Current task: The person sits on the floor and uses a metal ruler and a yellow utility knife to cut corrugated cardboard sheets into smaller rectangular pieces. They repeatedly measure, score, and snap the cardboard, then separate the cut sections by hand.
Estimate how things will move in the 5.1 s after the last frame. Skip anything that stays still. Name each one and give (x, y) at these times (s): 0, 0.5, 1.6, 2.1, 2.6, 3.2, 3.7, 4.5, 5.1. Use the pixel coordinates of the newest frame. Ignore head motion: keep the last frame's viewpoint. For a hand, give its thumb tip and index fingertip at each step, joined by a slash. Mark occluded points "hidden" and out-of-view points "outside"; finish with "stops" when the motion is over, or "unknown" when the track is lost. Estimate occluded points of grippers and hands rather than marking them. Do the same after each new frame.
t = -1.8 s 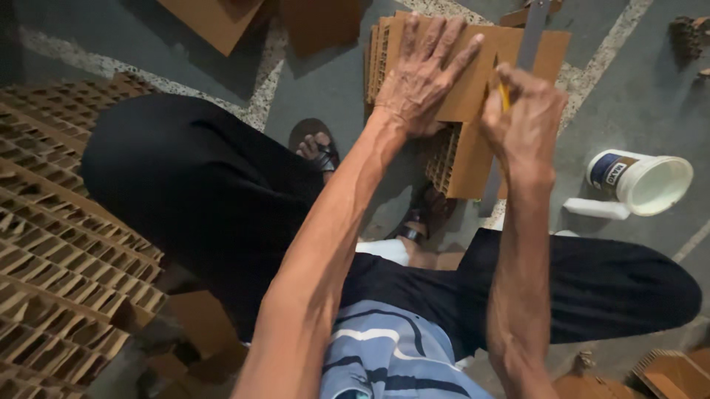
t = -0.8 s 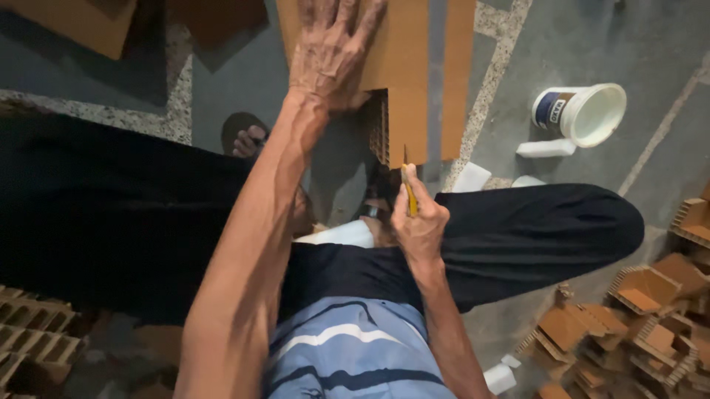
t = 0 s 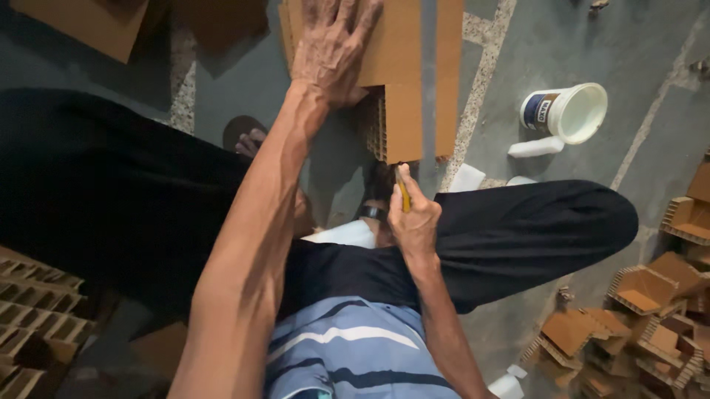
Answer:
yellow utility knife: (404, 193) (408, 87) (398, 168) (444, 181) (439, 164) (441, 133) (422, 44) (421, 49) (409, 109)
metal ruler: (428, 64) (428, 64) (428, 64) (440, 77) (461, 61) (445, 43) outside stops
L-shaped honeycomb cardboard sheet: (393, 50) (393, 50) (393, 50) (401, 54) (391, 38) stops
left hand: (370, 92)/outside (362, 97)/outside (355, 94)/outside (377, 104)/outside (376, 161)/(375, 67) (374, 154)/(377, 74) (374, 150)/(379, 72) (381, 156)/(384, 70) (380, 146)/(385, 68)
right hand: (398, 187)/(403, 164) (408, 83)/(420, 54) (400, 164)/(402, 145) (435, 169)/(448, 165) (426, 146)/(442, 140) (425, 129)/(430, 113) (423, 12)/outside (418, 5)/(420, 1) (411, 99)/(406, 87)

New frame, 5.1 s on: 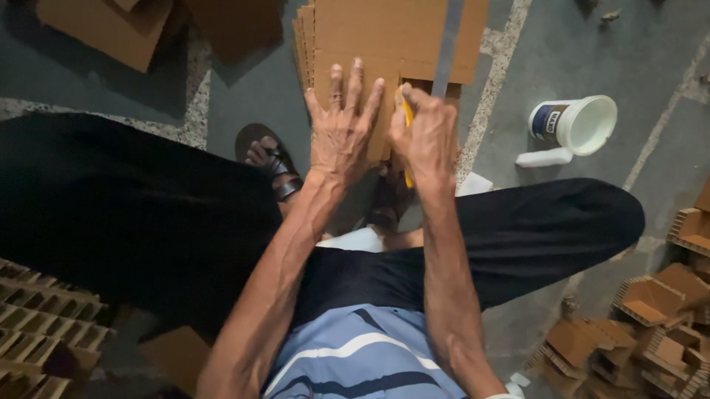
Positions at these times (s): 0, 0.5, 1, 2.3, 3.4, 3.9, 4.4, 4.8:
yellow utility knife: (407, 116) (444, 102) (420, 104) (417, 106) (428, 54) (429, 61) (427, 152) (459, 133)
metal ruler: (447, 53) (450, 30) (415, 36) (411, 34) (398, 102) (395, 105) (402, 83) (465, 54)
L-shaped honeycomb cardboard sheet: (383, 47) (383, 47) (383, 47) (383, 47) (383, 47) (383, 47) (383, 47) (402, 38)
left hand: (379, 154)/(382, 77) (396, 81)/outside (396, 74)/outside (391, 74)/outside (404, 39)/outside (404, 40)/outside (384, 60)/outside (386, 148)/(392, 47)
right hand: (409, 107)/(404, 95) (431, 84)/(451, 79) (408, 88)/(422, 82) (406, 92)/(420, 84) (422, 41)/(433, 13) (427, 46)/(423, 24) (412, 134)/(429, 120) (436, 116)/(458, 109)

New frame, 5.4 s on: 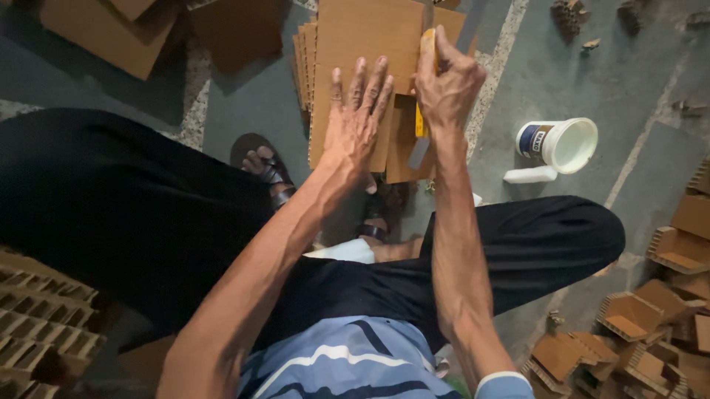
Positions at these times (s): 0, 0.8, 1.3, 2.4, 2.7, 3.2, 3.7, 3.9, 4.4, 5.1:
yellow utility knife: (425, 69) (435, 67) (433, 109) (437, 66) (417, 58) (426, 60) (416, 102) (432, 130) (424, 154) (426, 141)
metal ruler: (467, 33) (467, 33) (467, 33) (467, 33) (467, 33) (467, 33) (467, 33) (467, 33) (429, 75) (469, 141)
L-shaped honeycomb cardboard sheet: (386, 50) (381, 53) (376, 47) (376, 47) (376, 47) (376, 47) (376, 47) (386, 55) (364, 66) (372, 124)
left hand: (364, 189)/(388, 80) (361, 165)/(390, 77) (360, 156)/(391, 73) (367, 148)/(390, 75) (370, 143)/(390, 72) (367, 150)/(392, 74) (368, 153)/(392, 76) (368, 161)/(390, 74) (307, 123)/(272, 103) (354, 223)/(333, 188)
right hand: (432, 43)/(437, 28) (434, 29)/(428, 19) (424, 77)/(421, 66) (437, 41)/(447, 15) (415, 29)/(422, 8) (419, 27)/(417, 13) (405, 72)/(409, 55) (428, 128)/(439, 112) (412, 157)/(432, 138) (466, 200)/(451, 163)

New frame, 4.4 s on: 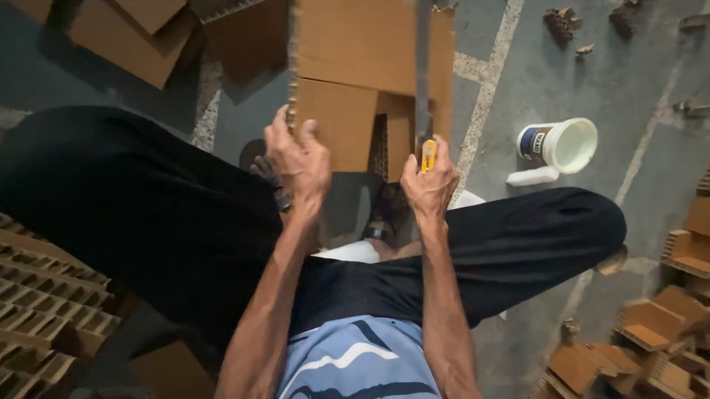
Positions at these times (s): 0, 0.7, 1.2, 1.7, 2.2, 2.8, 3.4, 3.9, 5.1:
yellow utility knife: (428, 153) (441, 144) (448, 146) stops
metal ruler: (423, 72) (428, 95) stops
L-shaped honeycomb cardboard sheet: (361, 67) (363, 110) (377, 236) (407, 224) (387, 238) (396, 247) (376, 264) (382, 260) (371, 255)
narrow honeycomb cardboard strip: hidden hidden hidden hidden hidden (385, 263) (381, 259) (396, 242) (377, 207)
left hand: (311, 124)/(279, 107) (353, 209)/(332, 177) (355, 229)/(352, 197) (386, 244)/(362, 221) (388, 255)/(371, 215) (387, 306)/(384, 280) (381, 306)/(378, 271) (381, 300)/(376, 275) (358, 281)/(357, 249)
right hand: (414, 154)/(433, 135) (462, 185)/(448, 152) (460, 258)/(443, 241) (440, 228)/(470, 179) (451, 218)/(431, 177) (386, 269)/(376, 241) (374, 258)/(364, 248) (394, 253)/(383, 214) (395, 260)/(402, 212)

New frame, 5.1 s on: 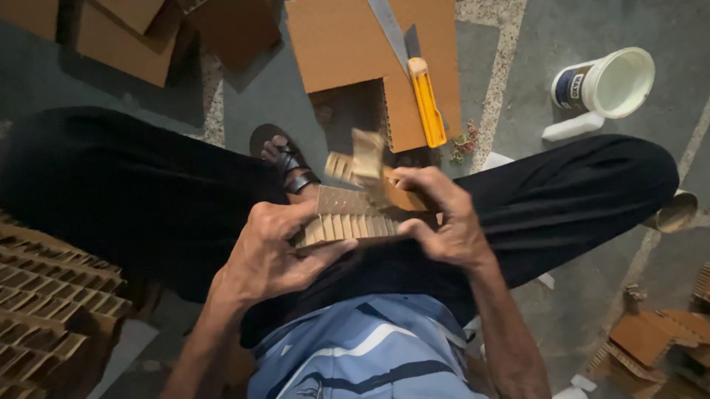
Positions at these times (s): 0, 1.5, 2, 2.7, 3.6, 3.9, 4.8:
L-shaped honeycomb cardboard sheet: (349, 216) (321, 174) (321, 167) (302, 161) (386, 156) (366, 156) (351, 128)
narrow honeycomb cardboard strip: (372, 166) (417, 152) (404, 145) (447, 133) hidden hidden (582, 97)
left hand: (349, 245)/(347, 212) (311, 213)/(288, 157) (373, 228)/(372, 211) (358, 224)/(356, 208) (368, 203)/(366, 166) (379, 187)/(355, 176) (354, 196)/(333, 102)
right hand: (396, 222)/(398, 169) (408, 166)/(419, 144) (410, 141)/(403, 147) (434, 158)/(427, 156) (441, 113)/(440, 70) (413, 141)/(438, 94) (625, 37)/(586, 49)

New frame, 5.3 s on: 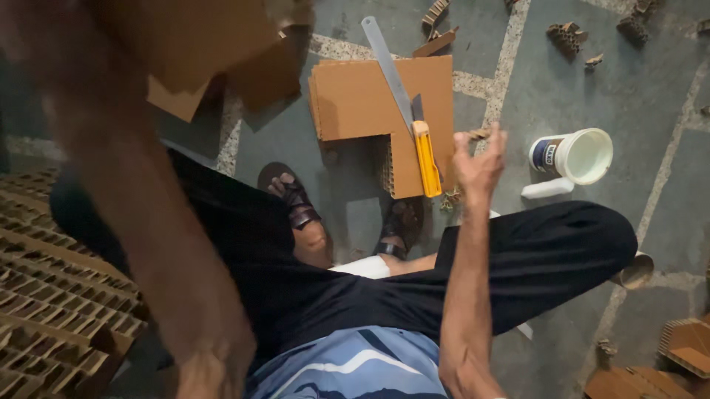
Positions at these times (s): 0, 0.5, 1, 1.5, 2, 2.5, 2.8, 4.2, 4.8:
yellow utility knife: (425, 151) (430, 142) (389, 106) (374, 92) (376, 68) (375, 54) (377, 62) (385, 176) (387, 184)
metal ruler: (394, 86) (394, 86) (392, 90) (402, 75) (401, 58) (401, 58) (401, 58) (389, 106) (386, 122)
L-shaped honeycomb cardboard sheet: (302, 90) (246, 16) (246, 16) hidden hidden hidden hidden hidden hidden
narrow honeycomb cardboard strip: (479, 135) (517, 141) stops
right hand: (459, 134)/(495, 118) (422, 154)/(435, 137) (390, 128)/(396, 100) (391, 114)/(400, 85) (397, 92)/(393, 77) (395, 93)/(396, 69) (402, 96)/(392, 86) (393, 184)/(403, 170) (391, 193)/(398, 177)

